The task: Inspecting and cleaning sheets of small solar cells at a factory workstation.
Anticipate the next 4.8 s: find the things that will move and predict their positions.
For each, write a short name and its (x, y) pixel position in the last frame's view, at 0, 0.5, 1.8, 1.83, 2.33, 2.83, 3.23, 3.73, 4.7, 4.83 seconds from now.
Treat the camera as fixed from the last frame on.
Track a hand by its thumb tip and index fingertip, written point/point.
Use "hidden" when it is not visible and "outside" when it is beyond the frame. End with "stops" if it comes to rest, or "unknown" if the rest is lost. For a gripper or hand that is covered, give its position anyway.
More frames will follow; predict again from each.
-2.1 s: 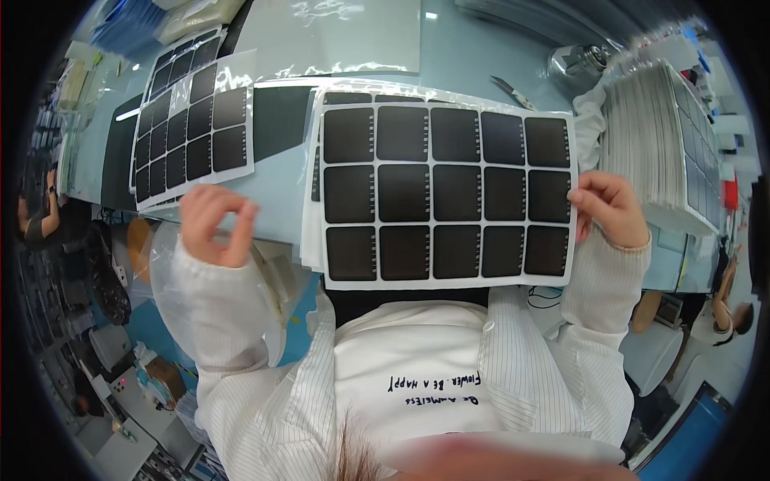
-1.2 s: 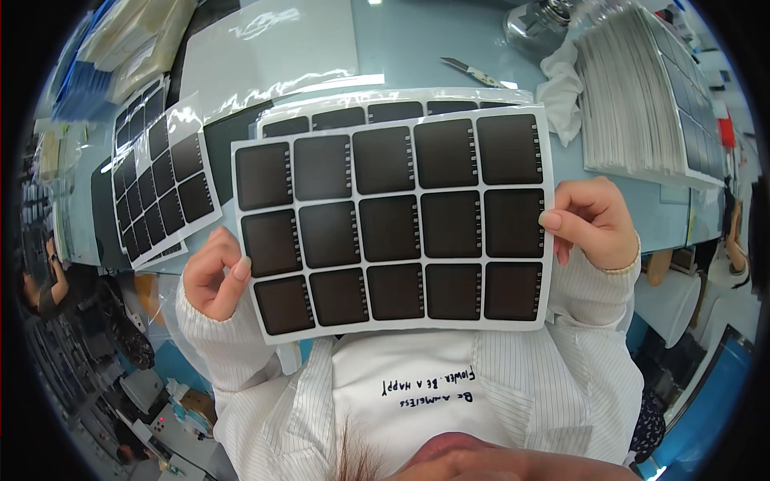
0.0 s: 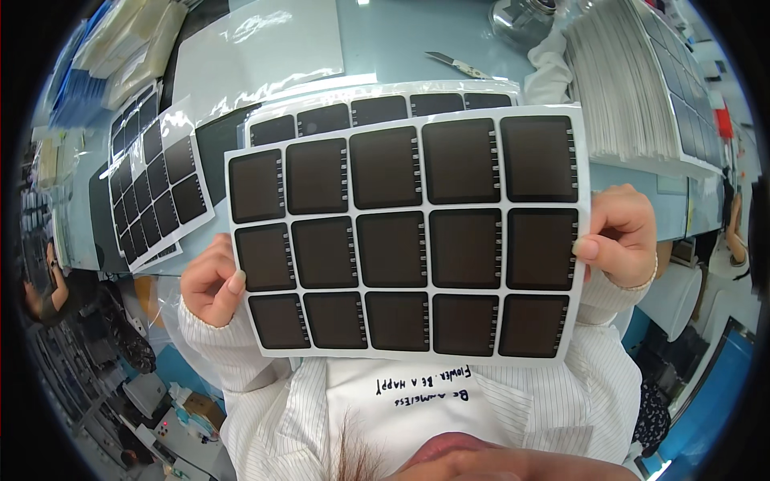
white sheet of dark square cells: (395, 247) (406, 232) (404, 182) (407, 183) (428, 183) (406, 135) (407, 114) (409, 121) (707, 111) (686, 91)
left hand: (241, 279)/(236, 288) (240, 265)/(237, 281) (226, 219)/(225, 242) (229, 219)/(227, 241) (245, 212)/(246, 234) (218, 223)/(216, 233) (203, 220)/(205, 225) (194, 230)/(198, 234) (648, 44)/(625, 50) (641, 72)/(612, 72)
right hand: (576, 244)/(584, 256) (600, 205)/(594, 225) (584, 144)/(585, 162) (589, 142)/(587, 160) (616, 139)/(615, 159) (620, 144)/(612, 146) (630, 151)/(626, 152) (649, 178)/(643, 179) (728, 118)/(719, 112) (724, 114)/(716, 109)

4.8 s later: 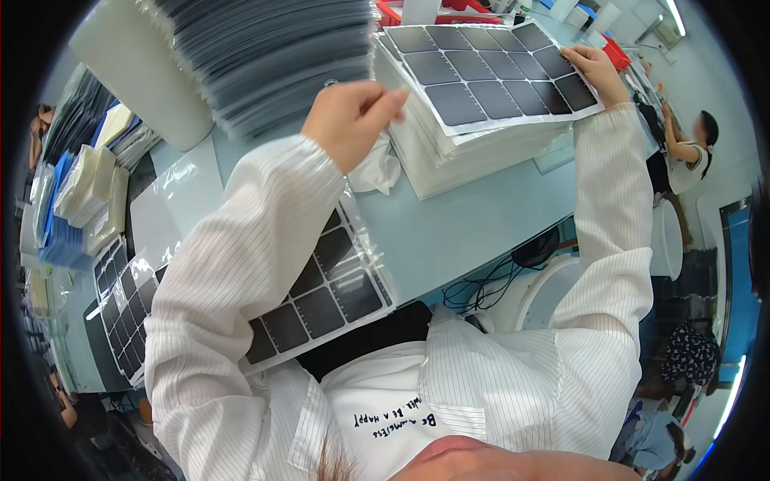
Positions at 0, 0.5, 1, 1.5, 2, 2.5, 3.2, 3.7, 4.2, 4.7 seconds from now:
white sheet of dark square cells: (319, 279) (308, 278) (295, 279) (226, 266) (215, 242) (289, 285) (295, 288) (298, 285) (299, 287) (280, 280)
clear protective film: (331, 267) (320, 268) (303, 274) (226, 266) (212, 243) (290, 285) (295, 288) (298, 285) (299, 287) (282, 316)
left hand: (399, 102)/(387, 118) (331, 225)/(333, 182) (327, 200)/(327, 184) (227, 114)/(224, 110) (121, 273)/(122, 257) (190, 335)/(189, 317) (311, 215)/(315, 183) (314, 220)/(316, 209) (310, 228)/(310, 221) (241, 377)/(245, 374)
right hand: (563, 49)/(557, 52) (548, 39)/(542, 42) (587, 45)/(584, 45) (418, 188)/(405, 160) (339, 215)/(333, 195) (339, 183)/(340, 165) (338, 194)/(334, 186) (344, 170)/(347, 165) (336, 177)/(344, 190) (336, 177)/(340, 188)

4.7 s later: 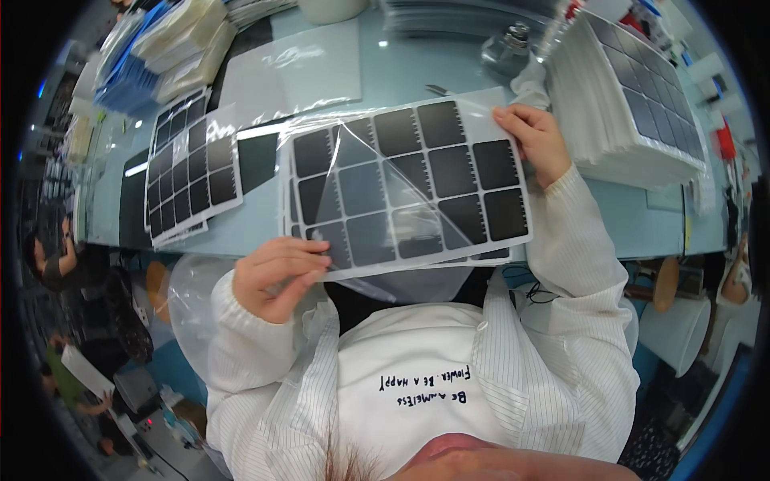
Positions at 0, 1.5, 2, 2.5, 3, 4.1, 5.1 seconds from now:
white sheet of dark square cells: (407, 183) (425, 171) (403, 192) (375, 192) (379, 191) (401, 185) (400, 168)
left hand: (306, 273)/(314, 271) (207, 251)/(207, 251) (274, 198)/(268, 206) (267, 204)/(264, 207) (265, 222)/(258, 236) (273, 208)/(268, 224) (259, 177)/(264, 193)
right hand: (498, 110)/(495, 123) (516, 115)/(513, 120) (507, 144)/(507, 160) (495, 183)/(504, 199) (505, 182)/(514, 203) (548, 190)/(551, 204) (541, 162)/(550, 184)

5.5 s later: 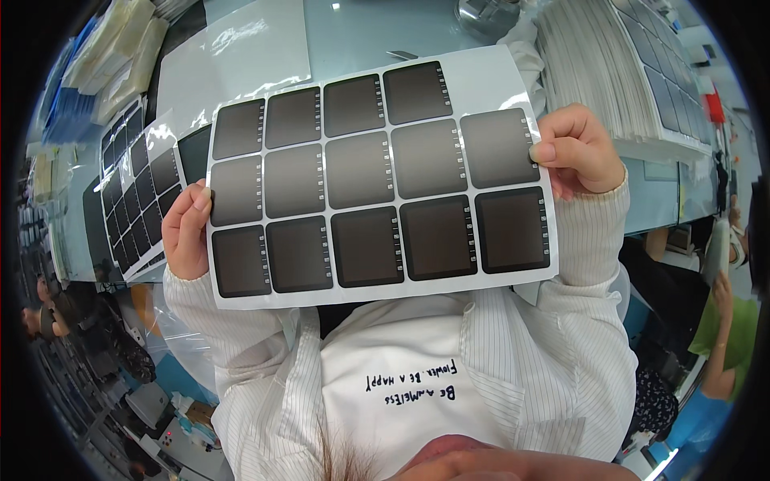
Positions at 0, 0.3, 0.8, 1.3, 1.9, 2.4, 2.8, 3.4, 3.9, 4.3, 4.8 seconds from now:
white sheet of dark square cells: (361, 172) (356, 172) (359, 168) (384, 166) (360, 125) (350, 108) (353, 82) (352, 106) (374, 178) (367, 193) (367, 193)
left hand: (201, 198)/(211, 212) (197, 199)/(209, 210) (201, 193)/(212, 203) (214, 190)/(220, 211) (183, 215)/(191, 220) (157, 225)/(167, 226) (130, 227)/(141, 219) (149, 226)/(158, 231) (229, 221)/(219, 234) (174, 215)/(171, 220) (160, 242)/(141, 241)
right hand: (538, 147)/(544, 172) (530, 150)/(540, 171) (534, 143)/(542, 168) (551, 134)/(556, 158) (550, 132)/(552, 146) (568, 128)/(563, 140) (596, 118)/(590, 128) (586, 139)/(582, 149) (516, 186)/(540, 200) (486, 203)/(498, 179) (170, 168)/(161, 151)

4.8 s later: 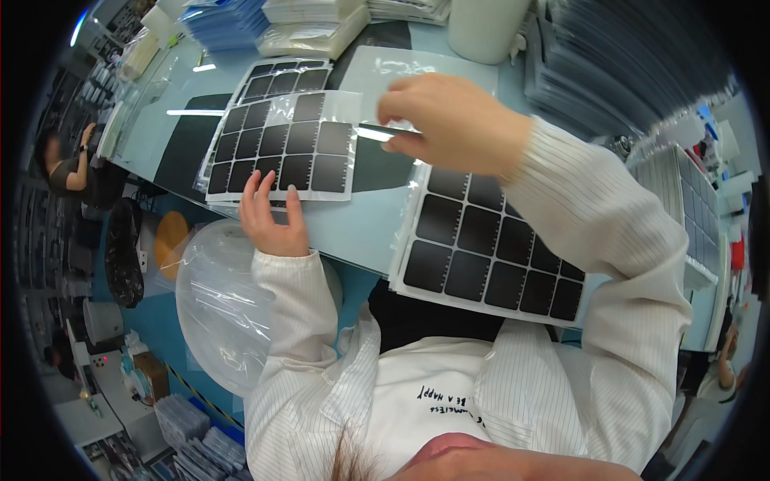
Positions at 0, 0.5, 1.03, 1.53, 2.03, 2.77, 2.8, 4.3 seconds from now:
single dark square cell: (334, 138) (334, 138) (334, 138) (332, 138) (328, 138) (339, 107) (347, 102) (579, 218)
left hand: (293, 191)/(274, 177) (313, 219)/(279, 202) (313, 216)/(310, 194) (301, 169)/(317, 152) (288, 171)/(311, 148) (283, 176)/(309, 150) (282, 177)/(309, 150) (394, 233)/(399, 204)
right hand: (398, 141)/(395, 123) (342, 152)/(332, 116) (345, 140)/(335, 116) (325, 155)/(332, 121) (327, 158)/(329, 124) (345, 132)/(338, 92) (357, 126)/(347, 83) (578, 239)/(592, 193)

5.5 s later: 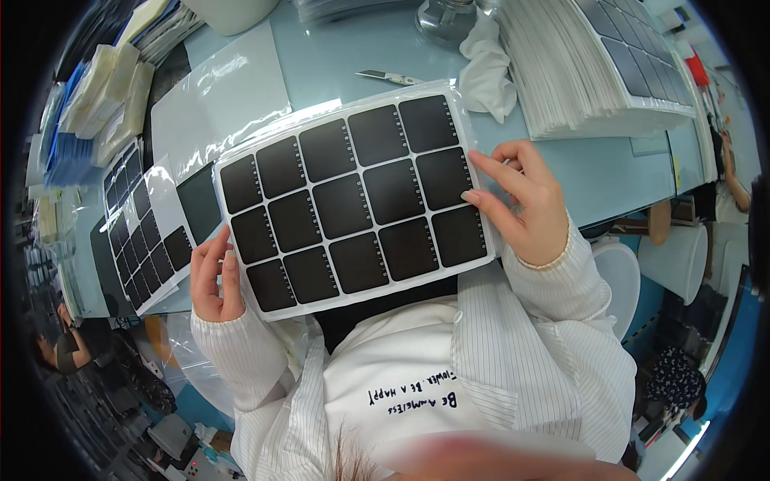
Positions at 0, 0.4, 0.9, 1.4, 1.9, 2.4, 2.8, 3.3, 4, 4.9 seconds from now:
white sheet of dark square cells: (343, 204) (341, 207) (341, 208) (343, 208) (322, 219) (304, 212) (363, 200) (653, 38) (634, 35) (639, 38)
single dark square cell: (428, 124) (428, 124) (427, 125) (435, 120) (407, 131) (429, 95) (537, 77) (669, 7) (642, 10) (649, 21)
left hand: (228, 257)/(224, 228) (226, 258)/(224, 230) (225, 257)/(224, 228) (224, 253)/(217, 224) (223, 251)/(225, 252) (186, 272)/(192, 282) (169, 268)/(173, 279) outside (578, 7)/(546, 17) (604, 20)/(561, 35)
right hand: (481, 198)/(482, 158) (471, 178)/(471, 140) (480, 172)/(476, 146) (476, 161)/(468, 150) (453, 172)/(455, 175) (489, 167)/(493, 171) (586, 173)/(589, 180) unknown

